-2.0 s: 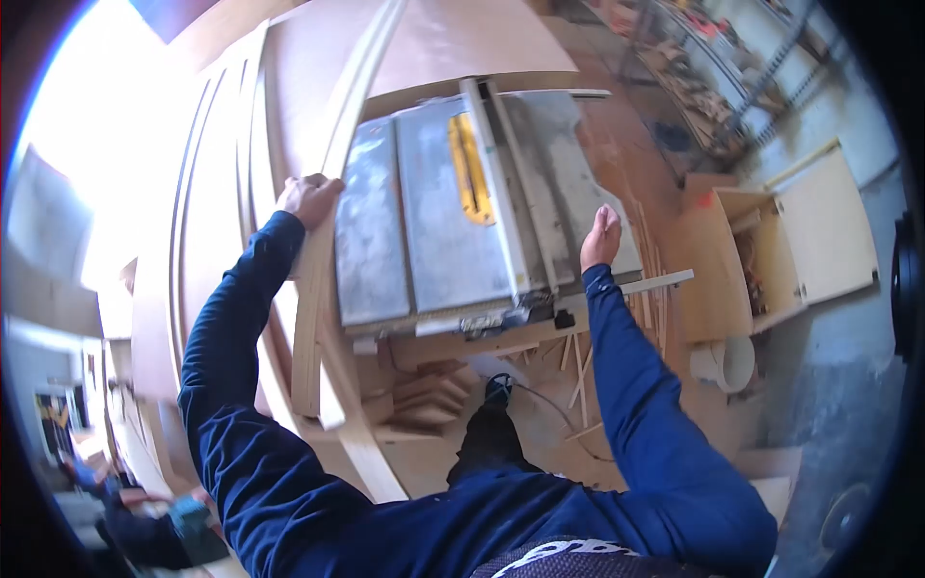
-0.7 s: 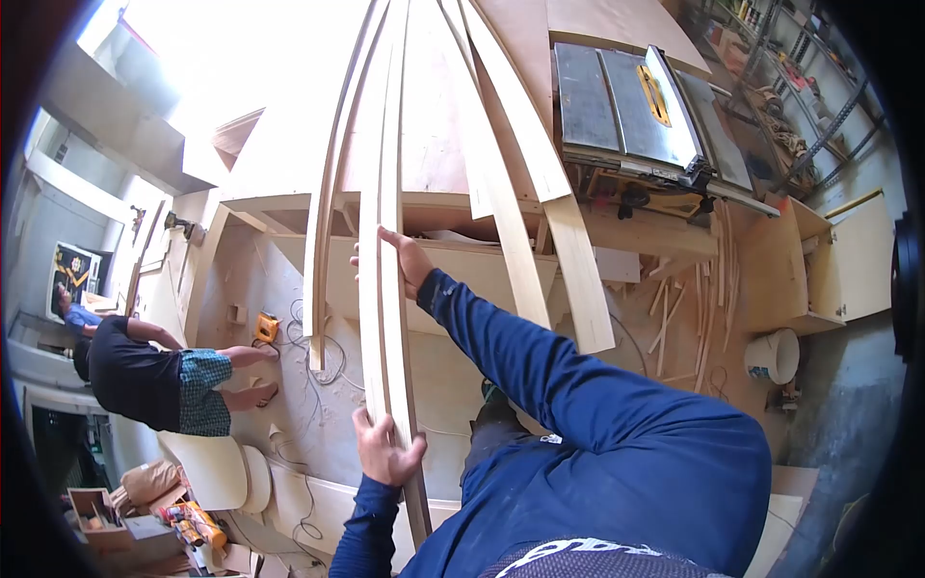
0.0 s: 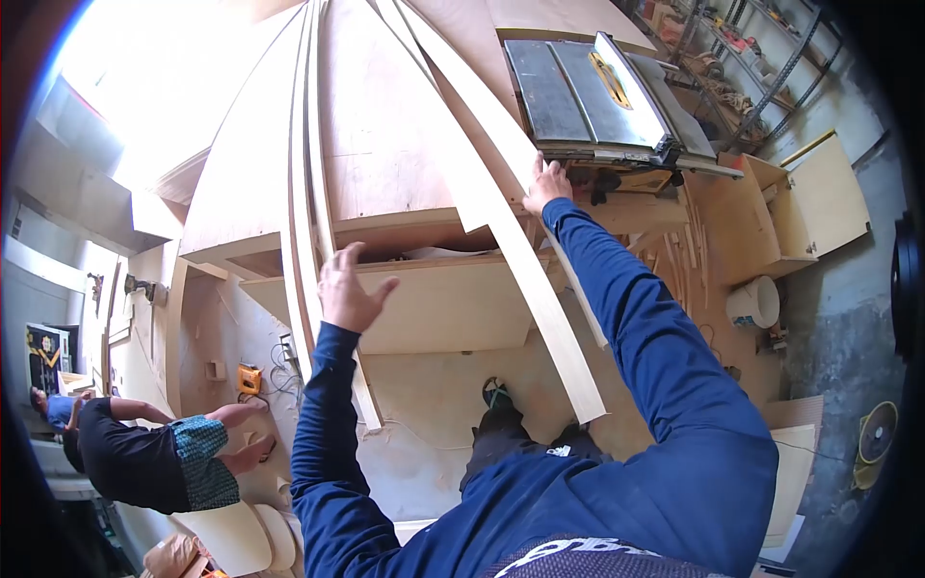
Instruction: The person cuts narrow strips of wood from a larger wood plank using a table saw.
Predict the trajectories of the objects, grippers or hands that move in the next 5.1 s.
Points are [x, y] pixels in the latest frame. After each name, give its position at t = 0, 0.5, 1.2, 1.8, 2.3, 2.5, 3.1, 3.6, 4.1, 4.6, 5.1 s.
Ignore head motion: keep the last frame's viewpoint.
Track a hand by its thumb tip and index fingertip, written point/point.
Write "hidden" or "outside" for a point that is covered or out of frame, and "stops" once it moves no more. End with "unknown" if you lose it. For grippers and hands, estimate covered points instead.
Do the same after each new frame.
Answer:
long pale wood plank: [480, 98] [608, 125] [643, 398] [652, 399] [688, 406] [697, 400] [695, 382] [693, 356] [678, 303] [666, 290] [676, 369]
left hand: [392, 282]/[357, 246] [630, 316]/[607, 283] [663, 507]/[658, 487] [643, 361]/[614, 353] [692, 368]/[671, 343] [698, 358]/[676, 334] [697, 344]/[676, 318] [687, 300]/[666, 275] [666, 217]/[641, 195] [657, 184]/[633, 172] [685, 380]/[677, 362]
right hand: [531, 191]/[547, 149] [706, 272]/[716, 209] [681, 496]/[688, 472] [656, 576]/outside outside outside outside outside [686, 528]/[685, 539] [690, 485]/[690, 492] [692, 476]/[688, 486]

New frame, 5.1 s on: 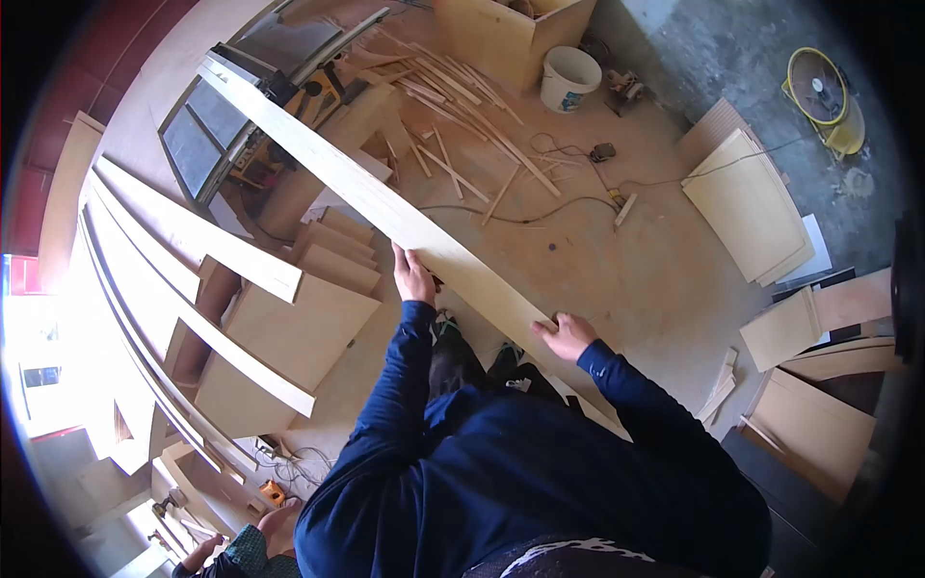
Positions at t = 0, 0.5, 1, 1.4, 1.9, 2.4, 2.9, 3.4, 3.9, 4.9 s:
long pale wood plank: [419, 238] [414, 234] [380, 202] [341, 173] [322, 157] [346, 179] [340, 176] [314, 152] [284, 129] [264, 112]
left hand: [410, 250]/[396, 238] [409, 243]/[387, 236] [361, 202]/[340, 198] [309, 157]/[294, 158] [275, 125]/[258, 133] [393, 227]/[362, 217] [377, 214]/[348, 207] [309, 157]/[289, 155] [271, 127]/[258, 127] [279, 130]/[267, 132]
right hand: [536, 324]/[559, 328] [631, 408]/[634, 409] [613, 394]/[626, 398] [544, 335]/[561, 336] [460, 264]/[483, 263] [473, 269]/[490, 271] [538, 339]/[558, 333] [443, 254]/[463, 252] [368, 192]/[394, 196] [309, 149]/[337, 154]

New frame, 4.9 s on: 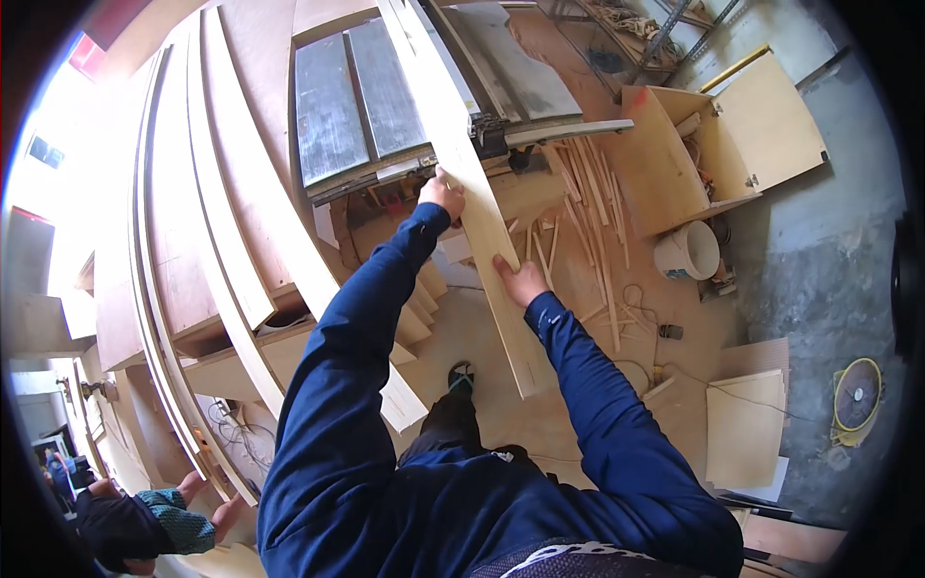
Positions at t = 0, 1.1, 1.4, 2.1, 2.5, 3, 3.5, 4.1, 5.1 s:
long pale wood plank: [455, 152] [445, 124] [443, 116] [426, 68] [418, 62] [418, 56] [411, 48] [398, 26] outside
left hand: [459, 187]/[439, 170] [486, 280]/[469, 222] [486, 279]/[468, 215] [452, 194]/[438, 137] [439, 165]/[439, 142] [420, 143]/[426, 119] [410, 95]/[413, 86] [400, 64]/[400, 55] [393, 8]/[380, 17]
right hand: [493, 257]/[508, 271] [459, 156]/[496, 160] [494, 260]/[488, 217] [470, 170]/[463, 150] [455, 136]/[448, 124] [519, 277]/[525, 237] [603, 436]/[617, 436] [588, 265]/[600, 255] [527, 90]/[542, 84]

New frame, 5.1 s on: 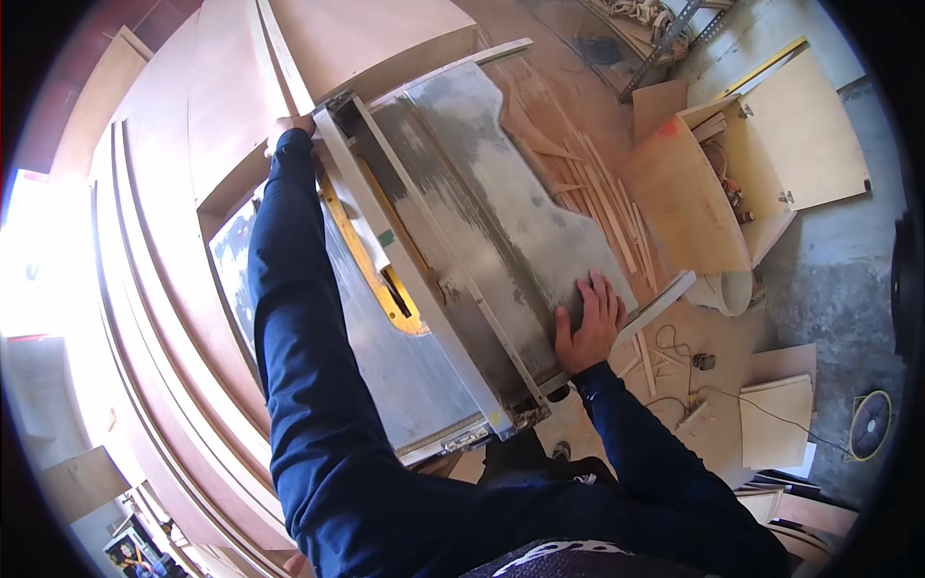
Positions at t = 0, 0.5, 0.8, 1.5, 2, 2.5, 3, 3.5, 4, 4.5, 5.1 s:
long pale wood plank: [282, 65] [259, 54] [228, 125] [425, 574] outside [282, 572] [243, 534] stops
long pale wood plank: [162, 289] [162, 289] [162, 289] [162, 289] [162, 289] [162, 289] [366, 413] [462, 484] [537, 536] [573, 538] [589, 526]
left hand: [308, 114]/[295, 131] [287, 86]/[268, 102] [241, 205]/[238, 201] outside outside outside outside outside outside outside/[553, 577] [593, 564]/[564, 564]
right hand: [565, 308]/[585, 283] [562, 309]/[582, 280] [559, 319]/[583, 289] outside outside outside outside/[470, 571] outside outside outside outside

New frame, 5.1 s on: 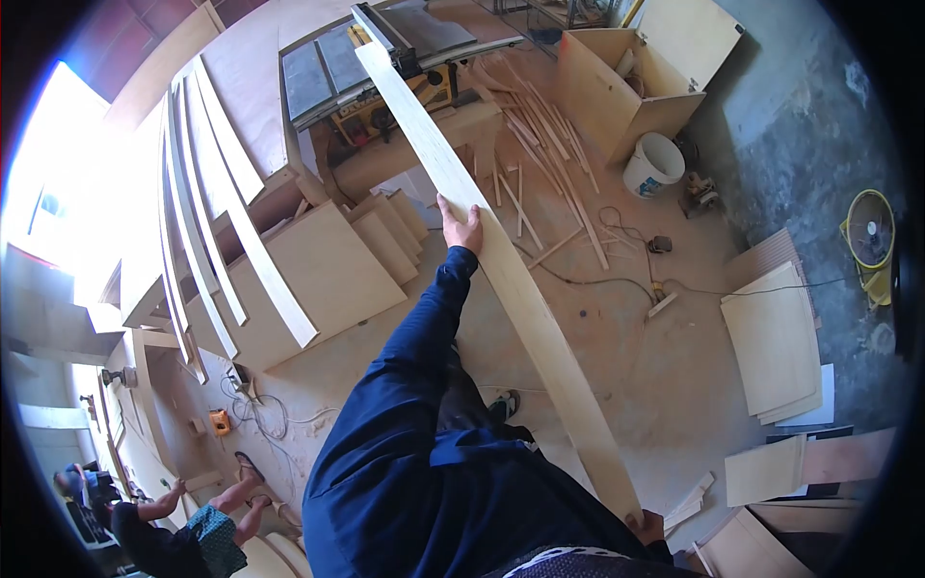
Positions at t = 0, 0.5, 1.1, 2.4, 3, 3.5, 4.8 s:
long pale wood plank: [494, 246] [484, 233] [461, 195] [430, 146] [416, 125] [417, 123] [420, 134]
left hand: [475, 206]/[436, 194] [463, 192]/[426, 181] [440, 153]/[407, 147] [458, 188]/[416, 168] [438, 156]/[405, 144] [409, 110]/[383, 103] [445, 181]/[410, 153]
right hand: [625, 517]/[632, 523] [622, 507]/[629, 515] [613, 472]/[616, 486] [547, 342]/[557, 358] [514, 276]/[531, 300] [470, 198]/[494, 227] [556, 360]/[570, 385]

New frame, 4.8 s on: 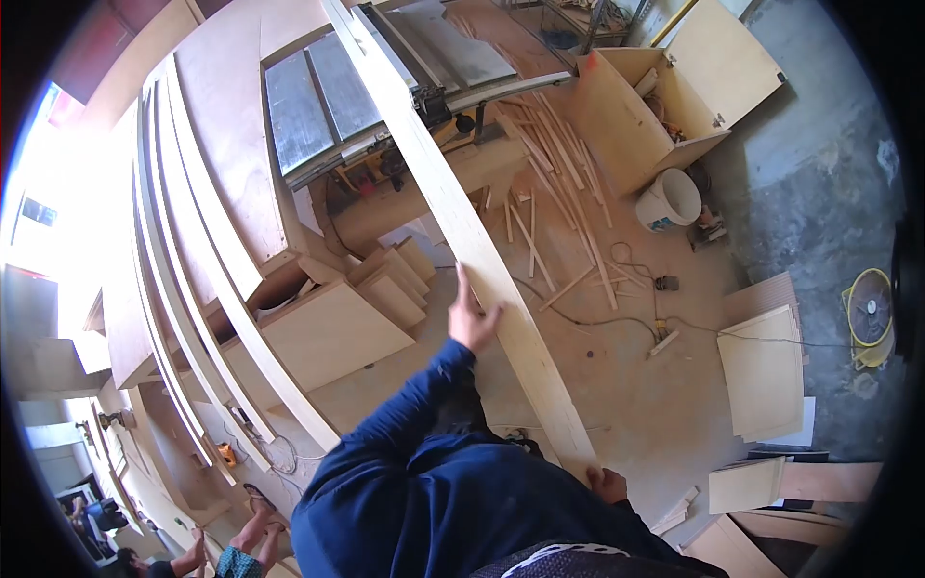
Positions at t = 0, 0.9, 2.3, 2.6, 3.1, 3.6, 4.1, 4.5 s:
long pale wood plank: [460, 224] [431, 172] [415, 142] [417, 144] [417, 146] [424, 155] [406, 123] [390, 95]
left hand: [492, 294]/[451, 258] [442, 190]/[406, 168] [430, 169]/[400, 154] [423, 156]/[393, 142] [421, 156]/[392, 145] [488, 295]/[455, 264] [445, 212]/[417, 187] [413, 151]/[390, 134]
right hand: [589, 468]/[597, 481] [543, 366]/[563, 385] [461, 204]/[490, 228] [468, 226]/[485, 236] [516, 319]/[525, 314] [518, 327]/[525, 290] [475, 242]/[481, 210] [436, 173]/[443, 146]

